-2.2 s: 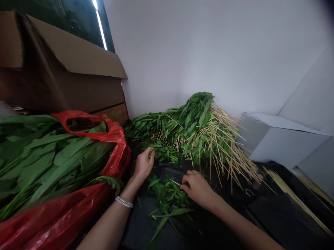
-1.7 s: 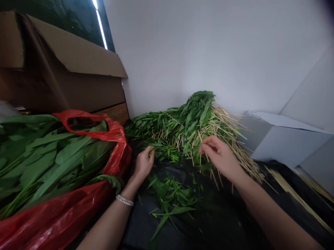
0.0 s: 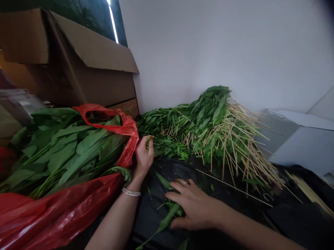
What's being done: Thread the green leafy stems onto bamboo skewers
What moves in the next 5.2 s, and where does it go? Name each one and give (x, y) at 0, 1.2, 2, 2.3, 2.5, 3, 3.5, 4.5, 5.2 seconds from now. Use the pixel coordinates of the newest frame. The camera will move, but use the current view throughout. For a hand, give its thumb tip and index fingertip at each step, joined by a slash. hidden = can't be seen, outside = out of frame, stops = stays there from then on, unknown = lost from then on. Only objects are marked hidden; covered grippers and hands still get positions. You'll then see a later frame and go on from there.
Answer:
small bunch of leafy green stems: (148, 142) (156, 144) (156, 144) (167, 155) (177, 163) (177, 162) (163, 143) (179, 163) (161, 144)
left hand: (151, 139)/(154, 138) (160, 142)/(162, 142) (163, 142)/(162, 140) (173, 152)/(175, 150) (179, 163)/(186, 158) (177, 162)/(181, 162) (168, 144)/(170, 149) (179, 165)/(183, 163) (164, 144)/(167, 144)

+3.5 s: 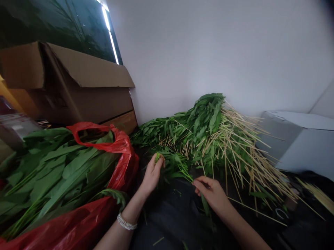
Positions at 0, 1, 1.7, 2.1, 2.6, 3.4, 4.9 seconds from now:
small bunch of leafy green stems: (158, 158) (177, 179) (157, 158) (179, 184) (178, 180) (179, 185) (168, 182)
left hand: (164, 159)/(166, 164) (177, 181)/(181, 178) (160, 159)/(163, 158) (179, 185)/(185, 179) (176, 181)/(179, 182) (186, 186)/(187, 184) (179, 178)/(179, 185)

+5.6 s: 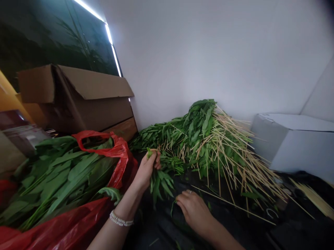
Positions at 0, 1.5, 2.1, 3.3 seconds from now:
small bunch of leafy green stems: (157, 174) (172, 161) hidden hidden
left hand: (158, 152)/(160, 155) (167, 166)/(175, 150) (164, 225)/(174, 207) outside/(188, 237)
right hand: (181, 201)/(178, 207) (181, 201)/(179, 207) (182, 202)/(178, 208) (206, 168)/(195, 179)

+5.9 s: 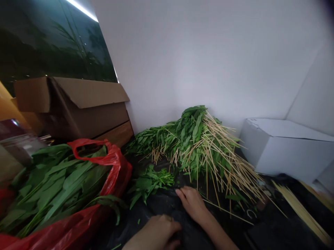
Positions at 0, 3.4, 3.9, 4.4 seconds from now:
left hand: (180, 240)/(184, 237) (179, 198)/(183, 196) (178, 198)/(183, 195) (175, 193)/(180, 191)

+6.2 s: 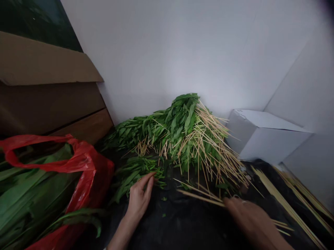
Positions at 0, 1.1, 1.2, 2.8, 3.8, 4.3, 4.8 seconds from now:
handful of bamboo skewers: (230, 206) (214, 197) stops
single leafy green stem: hidden hidden hidden (155, 184) (156, 182) (159, 180) (130, 149)
left hand: (153, 179)/(155, 174) (160, 188)/(164, 183) (161, 188)/(164, 184) (156, 179)/(157, 175) (158, 179)/(159, 175) (158, 179)/(161, 175) (128, 146)/(127, 142)

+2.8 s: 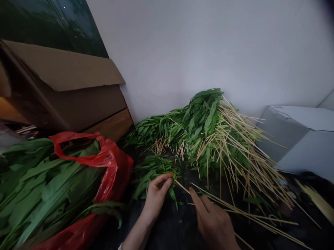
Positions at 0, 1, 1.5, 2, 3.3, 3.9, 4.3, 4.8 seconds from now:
single leafy green stem: (172, 185) (173, 184) (176, 182) (148, 149) (174, 175) (174, 175) (174, 175) (177, 176)
left hand: (173, 180)/(173, 176) (174, 181)/(176, 176) (175, 180)/(178, 177) (146, 146)/(145, 142) (175, 173)/(176, 172) (176, 174)/(177, 172) (177, 174)/(178, 173) (179, 177)/(179, 175)

